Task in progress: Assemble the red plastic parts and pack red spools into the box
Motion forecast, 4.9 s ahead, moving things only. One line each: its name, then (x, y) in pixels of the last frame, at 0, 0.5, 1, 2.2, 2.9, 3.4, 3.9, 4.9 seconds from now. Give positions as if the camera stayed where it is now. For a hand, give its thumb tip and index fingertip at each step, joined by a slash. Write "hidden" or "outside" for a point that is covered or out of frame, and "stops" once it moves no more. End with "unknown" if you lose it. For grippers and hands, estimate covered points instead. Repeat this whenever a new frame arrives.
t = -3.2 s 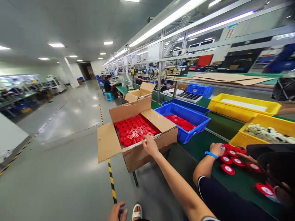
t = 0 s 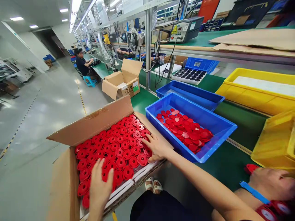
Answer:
first bunch of red spools: (142, 153) (142, 153) (142, 153) (142, 157) (160, 142) (200, 126) (209, 127) (228, 134)
left hand: (109, 170)/(103, 161) (141, 165)/(137, 154) (140, 159)/(134, 150) (139, 156)/(137, 148) (151, 133)/(151, 131) (190, 115)/(183, 115) (197, 117)/(191, 118) (214, 131)/(212, 130)
right hand: (149, 161)/(142, 140) (145, 162)/(141, 145) (146, 157)/(143, 141) (148, 167)/(140, 152) (165, 153)/(155, 136) (201, 127)/(198, 122) (203, 124)/(207, 124) unknown

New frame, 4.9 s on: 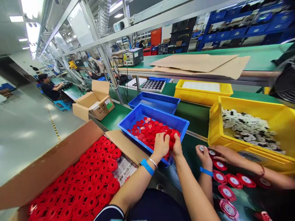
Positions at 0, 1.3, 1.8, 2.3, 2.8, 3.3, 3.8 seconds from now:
first bunch of red spools: (171, 138) (185, 171) (188, 162) (184, 159) stops
left hand: (169, 136)/(169, 134) (188, 176)/(186, 172) (189, 165)/(187, 161) unknown

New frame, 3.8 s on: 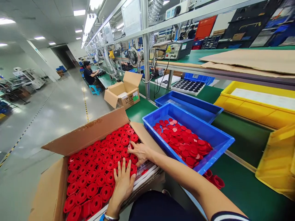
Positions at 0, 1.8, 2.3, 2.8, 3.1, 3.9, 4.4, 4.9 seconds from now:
first bunch of red spools: (213, 179) (213, 179) (213, 179) (213, 179) (213, 179) (213, 179) (220, 183) (206, 169)
second bunch of red spools: (131, 160) (208, 142) (212, 147) (247, 188) (267, 215) (290, 214) (294, 215) (294, 215)
right hand: (137, 168)/(129, 153) (204, 134)/(206, 135) (249, 158)/(243, 156) unknown

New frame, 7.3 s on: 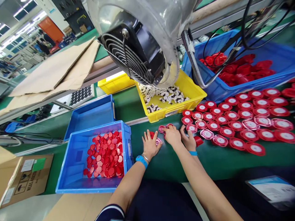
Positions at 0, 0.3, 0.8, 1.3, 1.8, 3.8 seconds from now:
first bunch of red spools: (155, 139) (155, 137) (159, 155) (159, 159) (161, 160) (170, 138)
second bunch of red spools: (165, 129) (163, 130) (153, 140) (153, 140) (153, 140) (163, 127)
left hand: (161, 142)/(156, 132) (158, 135)/(150, 128) (163, 157)/(158, 146) (155, 157)/(153, 151) (153, 162)/(148, 148) (166, 136)/(164, 126)
right hand: (167, 129)/(165, 130) (168, 125)/(167, 126) (192, 127)/(187, 127) (193, 131)/(191, 126) (190, 132)/(179, 127) unknown

